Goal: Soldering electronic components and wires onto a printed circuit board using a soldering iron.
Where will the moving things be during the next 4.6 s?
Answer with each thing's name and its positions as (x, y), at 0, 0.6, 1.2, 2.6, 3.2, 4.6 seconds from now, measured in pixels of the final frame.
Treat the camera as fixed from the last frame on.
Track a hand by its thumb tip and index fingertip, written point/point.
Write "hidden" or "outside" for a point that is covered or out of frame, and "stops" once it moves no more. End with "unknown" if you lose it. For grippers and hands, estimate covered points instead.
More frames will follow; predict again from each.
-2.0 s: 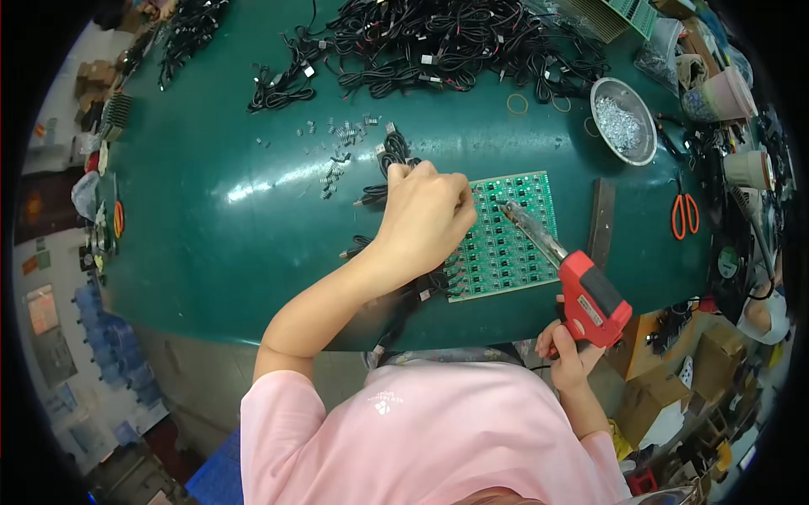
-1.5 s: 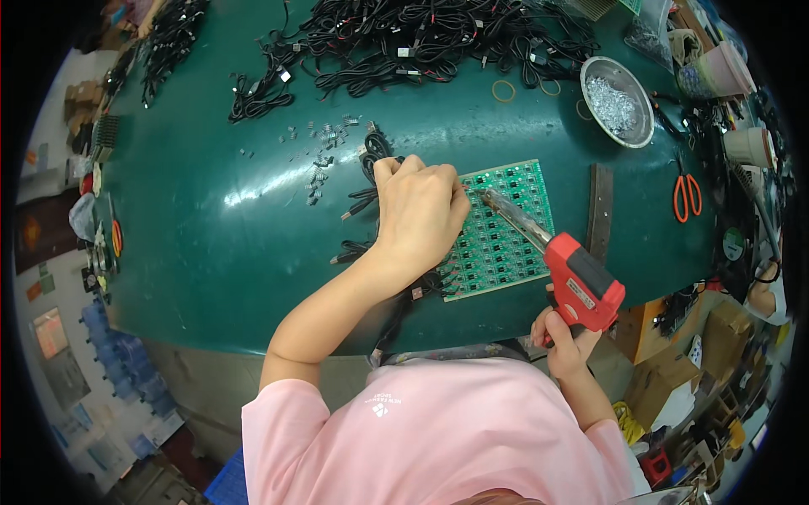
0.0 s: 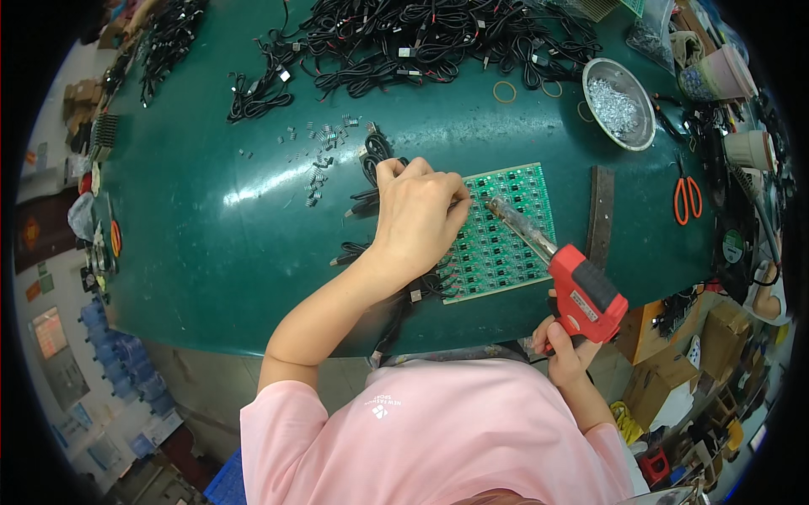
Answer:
red soldering gun: (578, 283) (574, 283) (585, 283) (601, 271) stops
bundled black USB cable: (374, 151) (373, 155) (376, 153) (391, 198) stops
bundled black USB cable: hidden hidden hidden (360, 71) (405, 150) (399, 144)
left hand: (464, 203)/(459, 199) (463, 200)/(458, 198) (463, 199)/(459, 199) outside (414, 109)/(421, 93) (401, 94)/(408, 89)
right hand: (551, 322)/(557, 295) (547, 323)/(551, 297) (557, 321)/(562, 286) (569, 306)/(580, 272) stops

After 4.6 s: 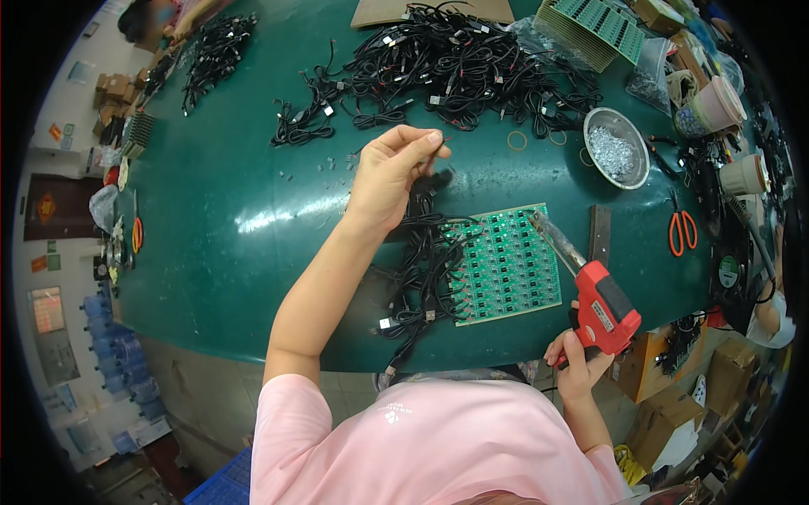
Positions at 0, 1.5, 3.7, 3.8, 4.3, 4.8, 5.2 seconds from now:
red soldering gun: (600, 299) (582, 313) (570, 314) (569, 314) (563, 318) (576, 318) (575, 327)
bundled black USB cable: (427, 181) (412, 174) stops
left hand: (432, 138)/(438, 134) (476, 236)/(476, 234) stops
right hand: (569, 334)/(584, 301) (557, 348)/(562, 322) (547, 348)/(546, 349) (545, 348)/(545, 349) (540, 354)/(545, 345) (550, 352)/(549, 355) (548, 361)/(552, 342)

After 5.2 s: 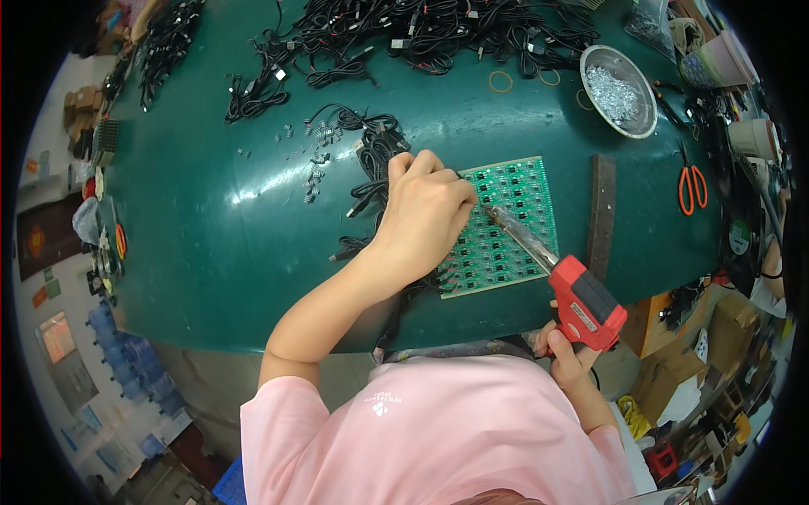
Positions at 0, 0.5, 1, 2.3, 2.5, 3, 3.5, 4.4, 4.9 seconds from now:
red soldering gun: (578, 293) (582, 295) (579, 293) (575, 293) (573, 293) (669, 246) (692, 186) (670, 233) (590, 196)
bundled black USB cable: hidden hidden hidden hidden hidden hidden hidden (249, 92) (410, 218)
left hand: (464, 207)/(468, 201) (468, 206)/(468, 202) (467, 206)/(467, 202) (467, 207)/(468, 203) (466, 206)/(466, 202) (469, 205)/(467, 202) (467, 211)/(465, 202) (212, 38)/(208, 30) (473, 261)/(481, 253)
right hand: (549, 332)/(553, 309) (553, 334)/(559, 304) (550, 330)/(553, 308) (545, 331)/(551, 303) (545, 331)/(551, 302) (635, 279)/(642, 258) (665, 214)/(666, 192) (635, 269)/(636, 231) (520, 267)/(552, 204)

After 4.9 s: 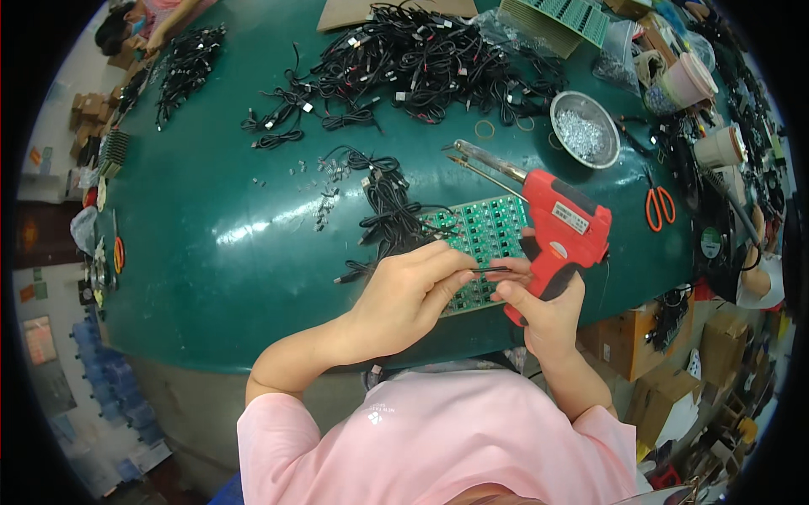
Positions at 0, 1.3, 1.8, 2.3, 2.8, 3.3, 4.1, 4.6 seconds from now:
red soldering gun: (559, 218) (532, 248) (536, 250) (543, 255) (595, 282) (572, 304) (564, 301) (578, 301)
bundled black USB cable: (411, 242) (383, 282) (382, 280) (381, 281) (386, 195) stops
left hand: (464, 276)/(470, 270) (466, 307)/(466, 303) (468, 302)/(466, 297) (476, 307)/(473, 302) (452, 248)/(451, 241) (456, 244)/(457, 237) stops
right hand: (504, 281)/(529, 230) (487, 298)/(493, 283) (485, 298)/(493, 285) (485, 300)/(492, 291) (575, 320)/(577, 288) (558, 339)/(555, 316) (551, 335)/(549, 320) (558, 339)/(562, 311)

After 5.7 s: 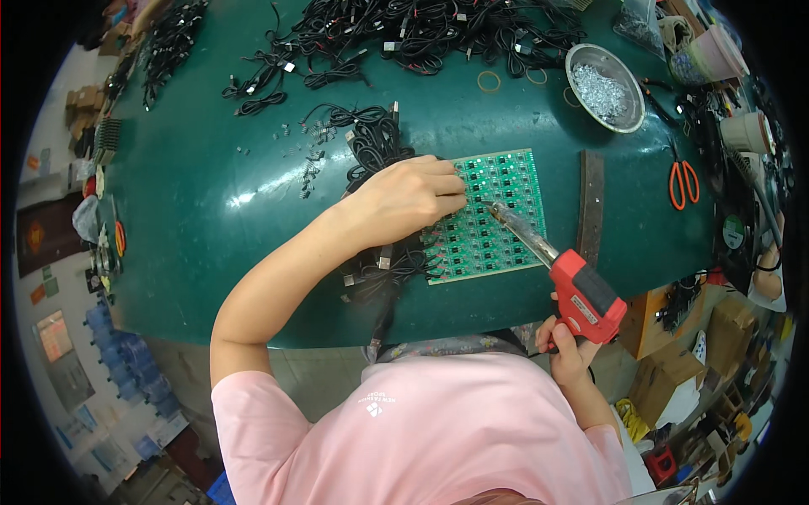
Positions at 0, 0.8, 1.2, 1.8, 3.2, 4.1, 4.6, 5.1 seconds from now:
red soldering gun: (579, 288) (569, 288) (576, 292) (596, 281) (576, 211) (570, 221) (575, 220) (586, 228)
bundled black USB cable: (260, 104) (260, 104) (260, 104) (260, 104) (468, 264) (381, 257) (381, 265) (448, 273)
left hand: (435, 211)/(457, 201) (442, 218)/(460, 204) (443, 219)/(461, 204) (445, 203)/(461, 190) (446, 277)/(443, 269) (482, 278)/(487, 267) (486, 279)/(485, 273) (457, 225)/(460, 215)
right hand: (558, 324)/(559, 291) (548, 324)/(549, 301) (550, 328)/(555, 293) (569, 315)/(573, 280) (517, 264)/(546, 218) (505, 277)/(512, 261) (507, 274)/(510, 264) (530, 273)/(555, 232)

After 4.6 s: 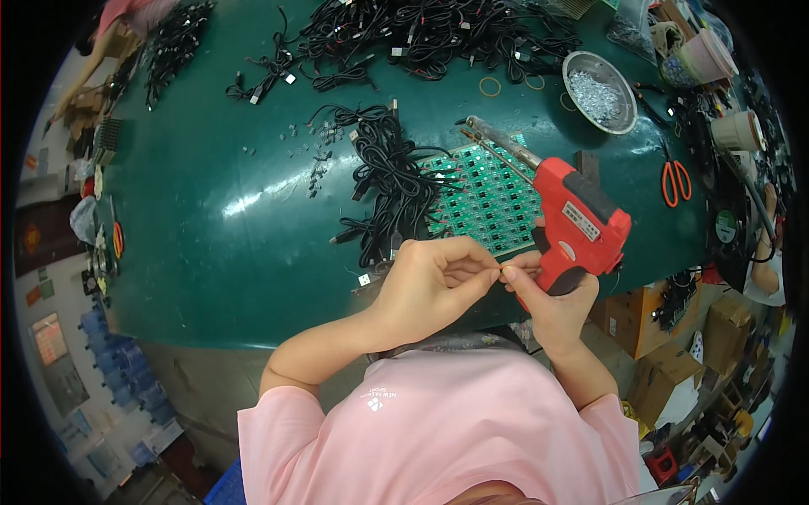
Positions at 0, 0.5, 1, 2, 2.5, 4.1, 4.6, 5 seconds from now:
red soldering gun: (574, 215) (584, 223) (588, 272) (579, 266) (576, 263) (576, 282) (571, 282) (577, 291)
bundled black USB cable: (387, 263) (453, 270) (462, 279) (463, 280) (462, 280) (455, 252) stops
left hand: (491, 273)/(490, 268) (463, 221)/(466, 211) (461, 200)/(461, 194) (461, 200)/(461, 194) (463, 199)/(461, 194) (454, 216)/(465, 201) stops
right hand: (511, 268)/(514, 259) (532, 268)/(554, 228) (571, 309)/(570, 279) (563, 304)/(564, 278) (561, 301)/(562, 279) (552, 318)/(551, 292) (552, 315)/(547, 309) (547, 324)/(545, 327)

